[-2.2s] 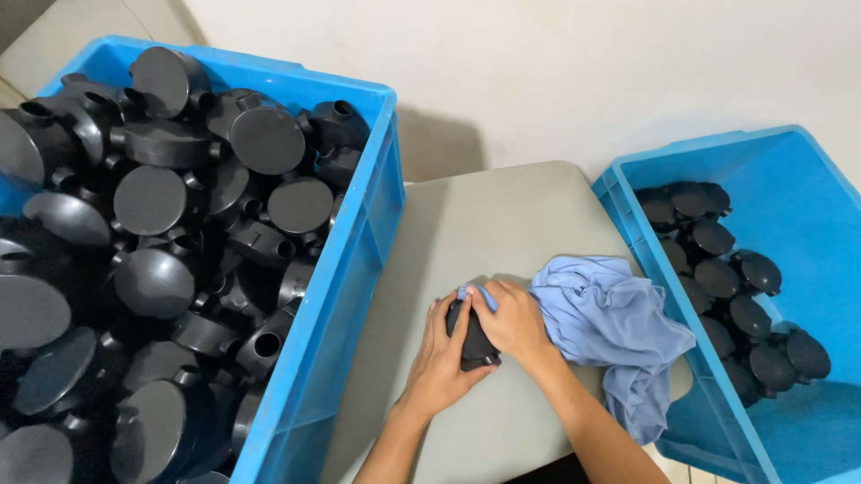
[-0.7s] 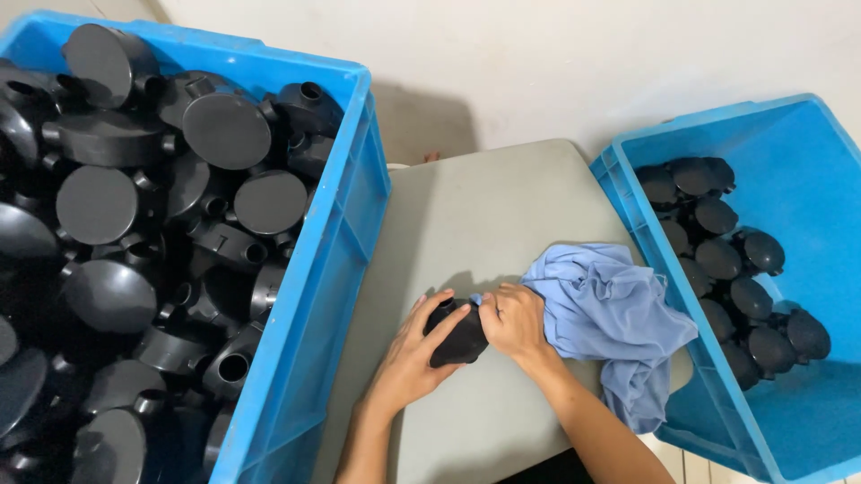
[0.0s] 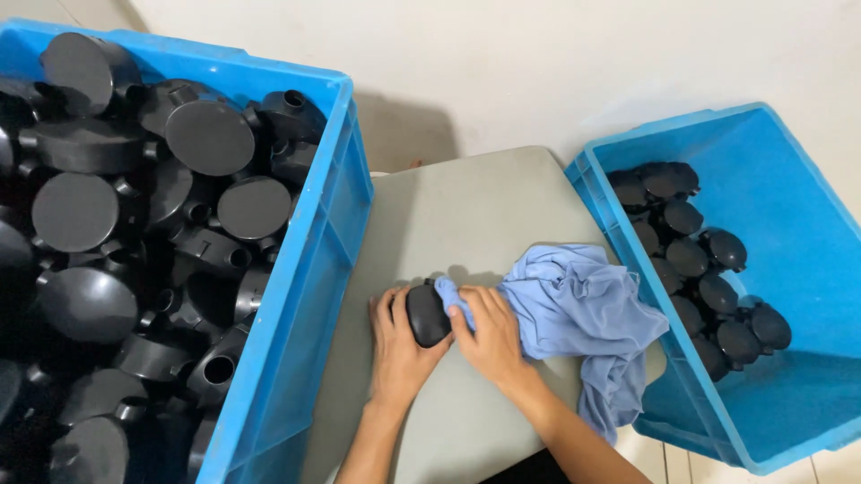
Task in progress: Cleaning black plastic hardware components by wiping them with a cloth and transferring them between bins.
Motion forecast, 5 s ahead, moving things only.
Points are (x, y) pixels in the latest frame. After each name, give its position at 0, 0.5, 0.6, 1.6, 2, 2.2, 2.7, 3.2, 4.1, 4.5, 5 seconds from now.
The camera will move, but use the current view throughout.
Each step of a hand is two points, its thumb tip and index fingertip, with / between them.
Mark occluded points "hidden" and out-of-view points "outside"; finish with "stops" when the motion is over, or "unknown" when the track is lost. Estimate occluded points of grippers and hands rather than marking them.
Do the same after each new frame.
round black plastic junction box: (429, 313) (424, 302) (422, 303) (418, 320) (416, 328) (423, 302) (414, 314) (409, 316) (423, 309) stops
left hand: (453, 328)/(408, 291) (437, 331)/(412, 287) (435, 333)/(411, 298) (433, 332)/(414, 281) (437, 327)/(399, 281) (429, 325)/(393, 286) (446, 329)/(388, 286) (431, 322)/(386, 287) (440, 332)/(403, 284) (437, 327)/(397, 288) (414, 329)/(397, 294)
right hand: (455, 307)/(458, 296) (450, 304)/(458, 276) (447, 301)/(453, 273) (428, 345)/(415, 314) (422, 315)/(409, 289) (426, 351)/(414, 318) (417, 278)/(411, 269) (413, 305)/(406, 280) (421, 272)/(417, 271) (429, 276)/(428, 275) (447, 274)/(463, 302)

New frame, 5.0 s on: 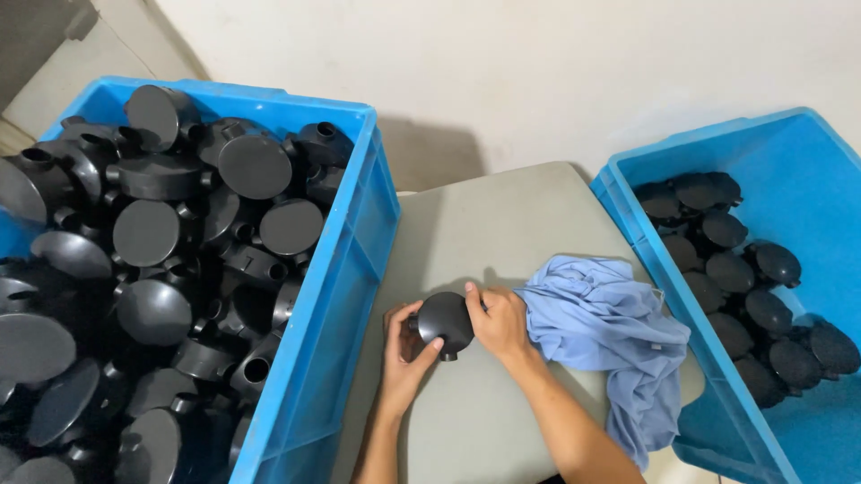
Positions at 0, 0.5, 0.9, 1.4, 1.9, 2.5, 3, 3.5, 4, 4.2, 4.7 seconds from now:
left hand: (438, 339)/(421, 305) (445, 346)/(436, 303) (435, 333)/(413, 300) (440, 334)/(419, 303) (440, 339)/(421, 308) (443, 341)/(426, 310) (443, 341)/(425, 309) (443, 339)/(426, 306) (444, 338)/(428, 304) (445, 338)/(430, 305) (461, 341)/(429, 299)
right hand: (471, 287)/(487, 315) (467, 290)/(489, 318) (468, 307)/(444, 287) (472, 300)/(462, 286) (461, 307)/(440, 285) (468, 292)/(475, 309) (471, 290)/(484, 315) (478, 286)/(489, 312) (477, 286)/(488, 312) (482, 284)/(491, 311) (458, 303)/(451, 289)

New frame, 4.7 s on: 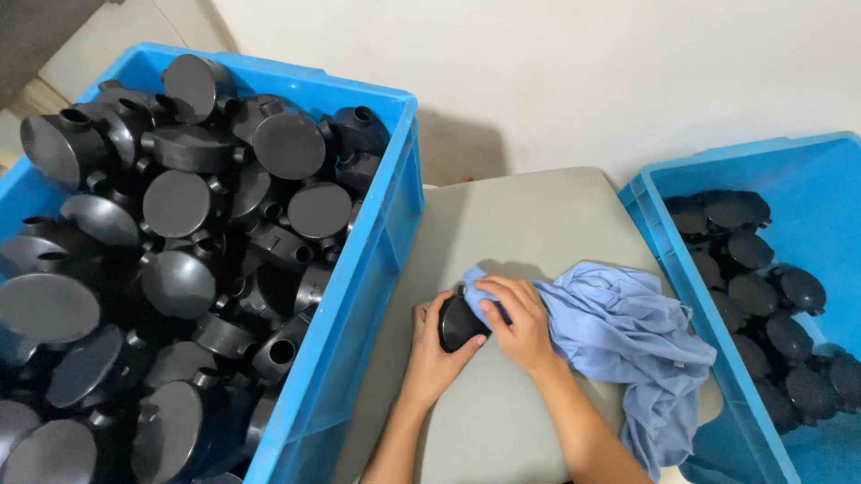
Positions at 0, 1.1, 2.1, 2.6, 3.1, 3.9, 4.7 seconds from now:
round black plastic junction box: (463, 321) (471, 330) (439, 307) (476, 328) (473, 321) stops
left hand: (482, 339)/(452, 293) (495, 362)/(459, 292) (473, 329)/(422, 292) (500, 358)/(461, 290) (494, 347)/(447, 283) (492, 349)/(461, 286) (492, 354)/(457, 287)
right hand: (485, 301)/(478, 286) (482, 288)/(497, 309) (474, 292)/(489, 319) (496, 287)/(503, 309) (494, 305)/(471, 292) (474, 288)/(483, 298) (499, 282)/(511, 319)

